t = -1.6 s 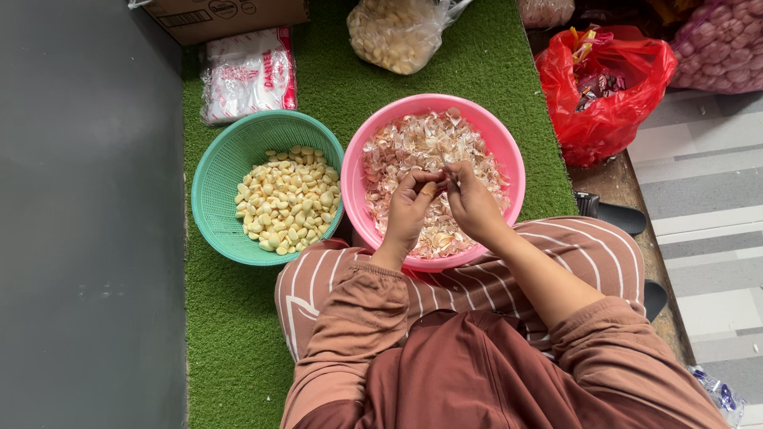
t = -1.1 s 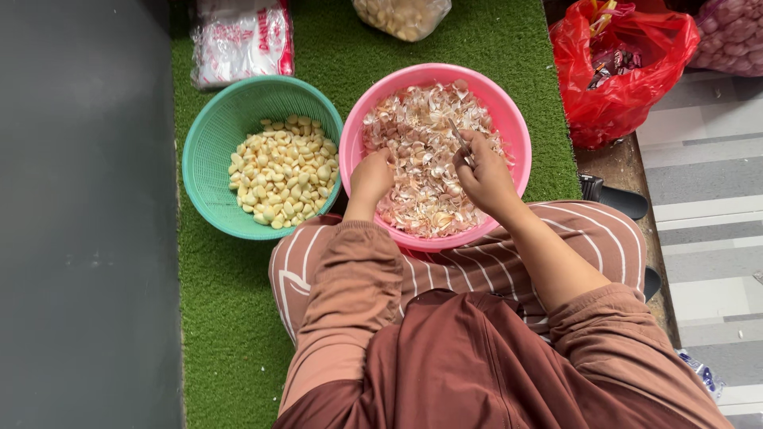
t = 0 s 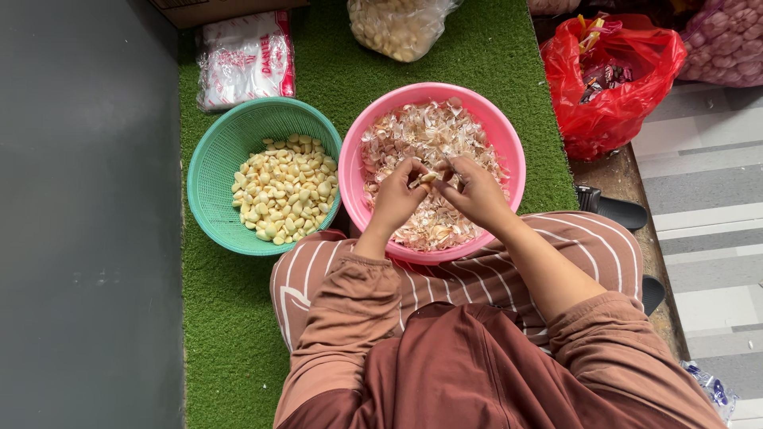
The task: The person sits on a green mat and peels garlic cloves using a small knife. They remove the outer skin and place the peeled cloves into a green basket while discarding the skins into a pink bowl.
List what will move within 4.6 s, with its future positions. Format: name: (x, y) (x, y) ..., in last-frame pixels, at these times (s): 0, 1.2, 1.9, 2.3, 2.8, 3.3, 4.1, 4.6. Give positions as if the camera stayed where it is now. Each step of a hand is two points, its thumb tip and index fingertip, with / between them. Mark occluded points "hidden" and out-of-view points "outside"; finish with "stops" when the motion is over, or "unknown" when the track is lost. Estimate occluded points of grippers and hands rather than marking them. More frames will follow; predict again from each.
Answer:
small knife: (451, 174) (465, 161) (438, 184) (445, 186) (452, 161) (439, 177) (440, 182) (448, 180)
right hand: (438, 186)/(440, 171) (445, 175)/(442, 167) (442, 193)/(444, 170) (445, 191)/(442, 176) (458, 176)/(461, 159) (447, 188)/(449, 172) (444, 195)/(445, 167) (450, 188)/(446, 170)

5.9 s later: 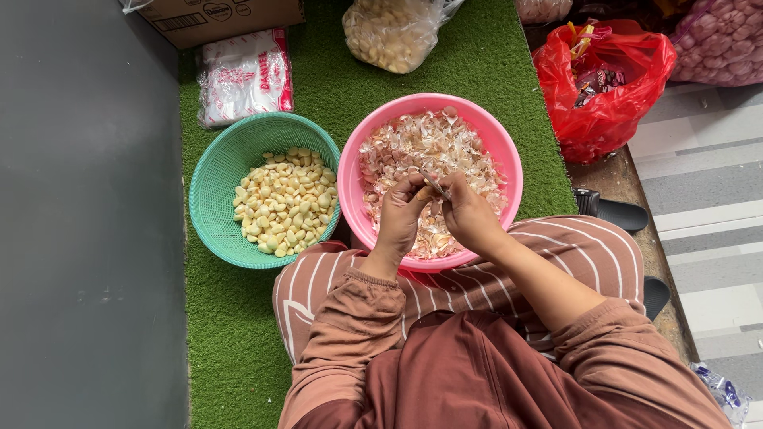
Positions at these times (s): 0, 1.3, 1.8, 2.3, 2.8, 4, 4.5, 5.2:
left hand: (431, 189)/(434, 177) (427, 189)/(420, 175) stops
right hand: (444, 201)/(441, 184) (449, 210)/(442, 167) (452, 204)/(449, 162) (448, 207)/(442, 166) (451, 204)/(443, 169) (448, 199)/(444, 179) (445, 200)/(441, 172) (447, 194)/(443, 181)

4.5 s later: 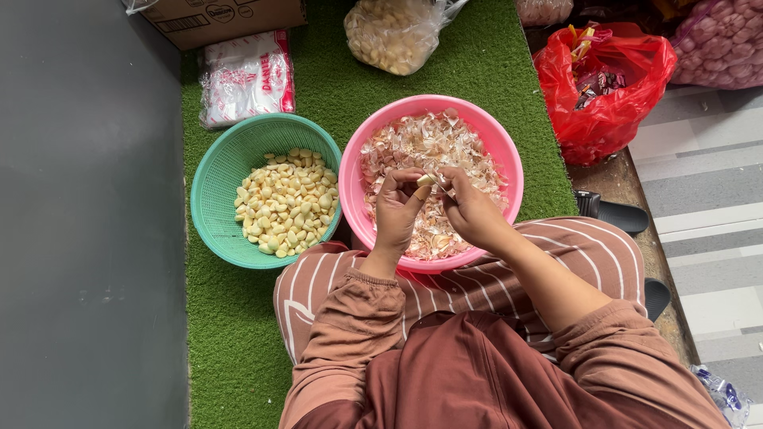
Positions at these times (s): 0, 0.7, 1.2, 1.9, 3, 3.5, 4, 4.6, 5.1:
small knife: (444, 189) (450, 185) (455, 182) (464, 179) (437, 198) stops
left hand: (427, 188)/(418, 178) (429, 188)/(424, 179) (421, 186)/(420, 176) (424, 185)/(421, 178) (413, 184)/(405, 150) (418, 186)/(415, 158) (423, 189)/(418, 160) stops
right hand: (448, 201)/(444, 173) (449, 196)/(445, 182) (451, 191)/(449, 178) (448, 181)/(448, 190) (444, 206)/(438, 165) (450, 204)/(443, 160) stops

